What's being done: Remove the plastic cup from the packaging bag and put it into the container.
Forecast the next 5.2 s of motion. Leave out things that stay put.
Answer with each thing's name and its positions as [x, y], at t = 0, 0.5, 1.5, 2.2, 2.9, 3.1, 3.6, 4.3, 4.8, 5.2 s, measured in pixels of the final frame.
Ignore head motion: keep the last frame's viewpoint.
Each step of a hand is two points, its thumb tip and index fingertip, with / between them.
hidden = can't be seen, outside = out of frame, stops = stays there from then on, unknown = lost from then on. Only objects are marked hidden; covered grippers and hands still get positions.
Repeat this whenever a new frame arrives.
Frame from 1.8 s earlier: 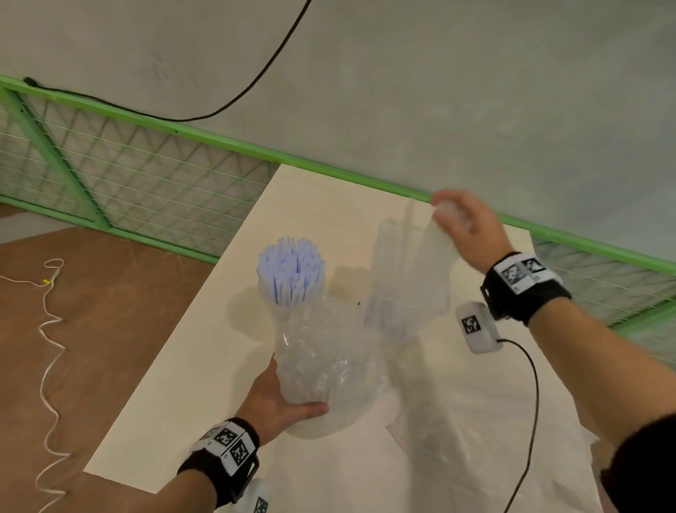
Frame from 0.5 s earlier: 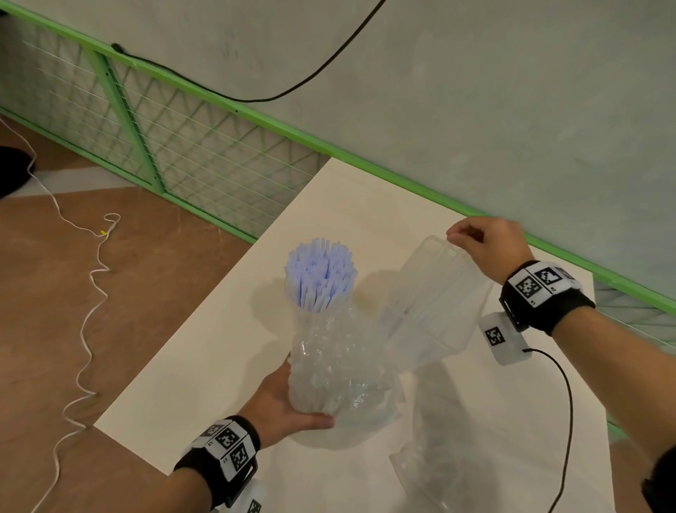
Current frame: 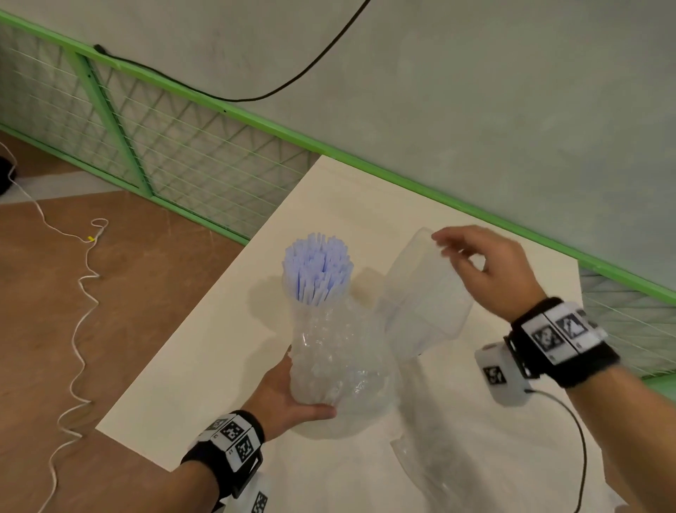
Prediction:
large bundle of clear straws: [336, 358] [330, 360] [330, 361] [333, 361] [332, 361] [333, 360] [332, 358] [324, 354] stops
handful of clear straws: hidden hidden [378, 350] [479, 297] hidden hidden hidden hidden hidden hidden
right hand: [456, 255]/[435, 238] [373, 360]/[366, 305] [371, 333]/[370, 317] [578, 200]/[617, 179] [424, 278]/[441, 225] [426, 282]/[430, 225] [394, 383]/[378, 337] [353, 387]/[360, 355] [345, 382]/[355, 365] [369, 372]/[359, 353]

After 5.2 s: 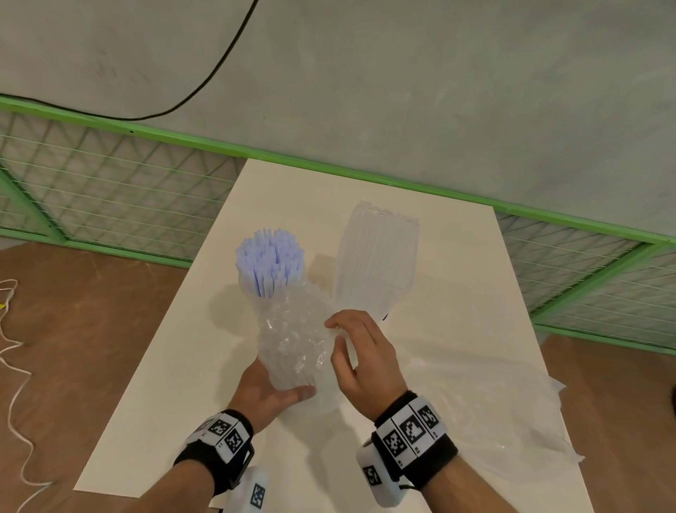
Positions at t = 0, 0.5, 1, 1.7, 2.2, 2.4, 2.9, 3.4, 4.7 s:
handful of clear straws: [345, 347] [345, 346] [357, 328] [467, 186] hidden hidden hidden hidden hidden
right hand: [342, 339]/[329, 323] [327, 340]/[337, 325] [345, 309]/[347, 296] [521, 97]/[535, 84] [378, 232]/[372, 204] [367, 244]/[362, 196] [369, 233]/[344, 216] [327, 332]/[320, 281] [321, 304]/[335, 296]

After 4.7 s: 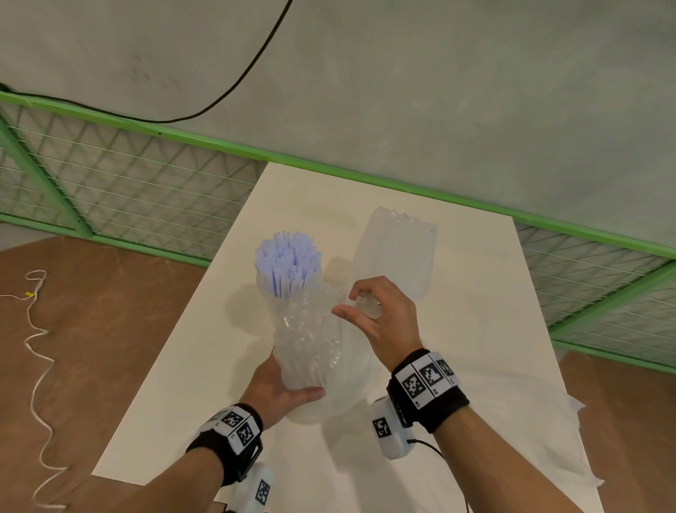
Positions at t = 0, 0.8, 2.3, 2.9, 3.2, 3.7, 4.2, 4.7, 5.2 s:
right hand: [336, 308]/[351, 300] [355, 288]/[360, 282] [395, 236]/[393, 213] [392, 241]/[395, 210] [389, 240]/[371, 226] [332, 313]/[326, 278] [336, 306]/[329, 282] [337, 300]/[328, 285] [351, 262]/[354, 246]

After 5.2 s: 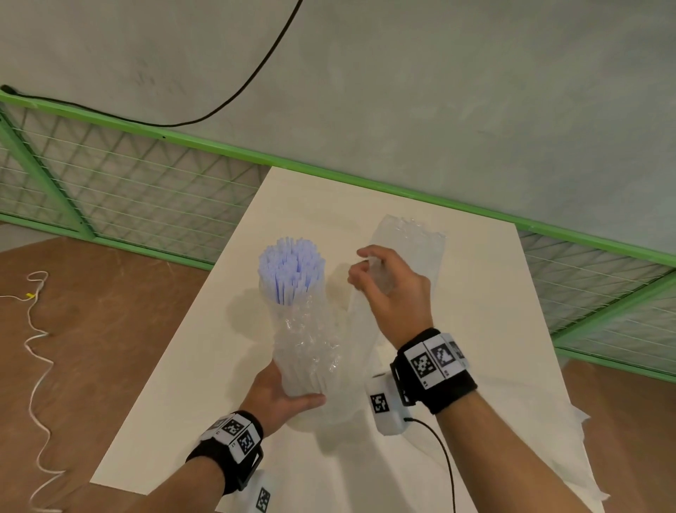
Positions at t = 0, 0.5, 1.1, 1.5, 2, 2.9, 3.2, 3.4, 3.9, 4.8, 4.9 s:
handful of clear straws: [362, 317] [382, 288] [457, 210] hidden hidden hidden hidden hidden hidden hidden hidden
single clear straw: hidden hidden [303, 459] [303, 459] [303, 459] [447, 228] [418, 264] hidden hidden hidden hidden
right hand: [355, 270]/[359, 255] [391, 226]/[398, 213] [502, 126]/[518, 114] [407, 228]/[404, 211] [377, 306]/[370, 299] [509, 170]/[535, 156] [437, 236]/[446, 236] [430, 256]/[429, 253] [308, 380]/[329, 318] [335, 343]/[331, 331] [336, 338]/[332, 327]

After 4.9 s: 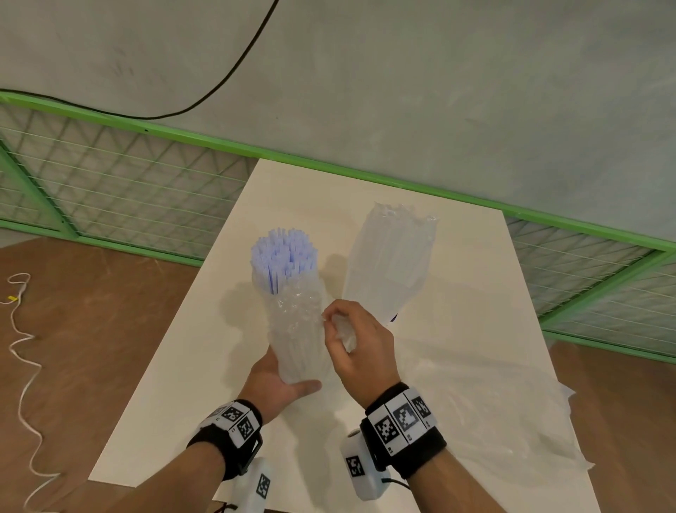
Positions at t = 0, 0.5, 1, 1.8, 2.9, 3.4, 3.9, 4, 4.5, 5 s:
large bundle of clear straws: [297, 330] [298, 328] [300, 329] [301, 331] [300, 332] [301, 332] [296, 329] [297, 327] [311, 337] [305, 341]
handful of clear straws: [343, 334] [355, 328] [393, 288] hidden hidden hidden hidden hidden hidden hidden
left hand: [321, 384]/[296, 348] [321, 383]/[294, 344] [320, 384]/[294, 347] [319, 383]/[293, 349] [318, 383]/[296, 354] [322, 386]/[283, 329] [323, 370]/[285, 311] [324, 367]/[287, 306] [331, 374]/[309, 305] [331, 374]/[304, 307]
right hand: [331, 325]/[327, 314] [349, 298]/[345, 283] [426, 226]/[418, 208] [396, 232]/[384, 221] [379, 225]/[383, 183] [353, 265]/[332, 232] [321, 324]/[307, 267] [319, 325]/[307, 272] [330, 344]/[311, 291] [341, 330]/[336, 295]

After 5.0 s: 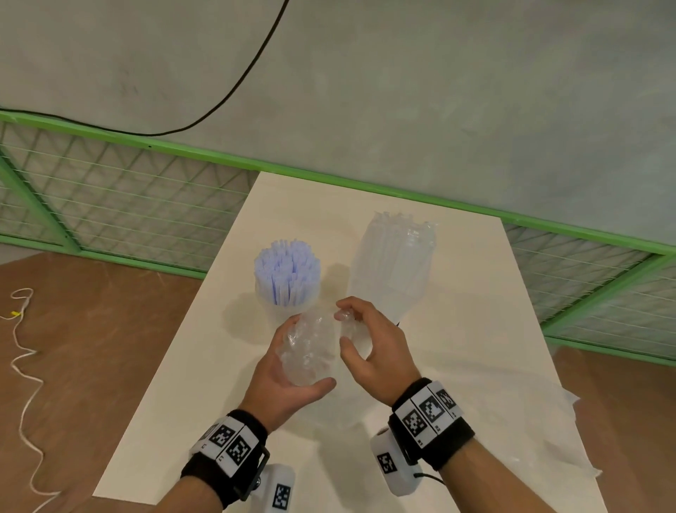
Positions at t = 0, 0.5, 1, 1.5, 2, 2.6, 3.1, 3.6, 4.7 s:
handful of clear straws: [354, 333] [358, 340] [353, 344] [359, 341] [378, 322] [435, 221] hidden hidden hidden
left hand: [335, 384]/[308, 317] [334, 383]/[306, 322] [333, 381]/[308, 323] [335, 383]/[308, 323] [335, 382]/[310, 322] [333, 381]/[307, 325] [330, 380]/[311, 334] [332, 378]/[313, 332] [329, 374]/[316, 337]
right hand: [345, 339]/[339, 305] [347, 335]/[341, 322] [333, 342]/[333, 330] [340, 336]/[345, 326] [395, 269]/[390, 253] [472, 141]/[473, 120] [388, 249]/[375, 227] [342, 316]/[312, 283] [325, 329]/[317, 309]

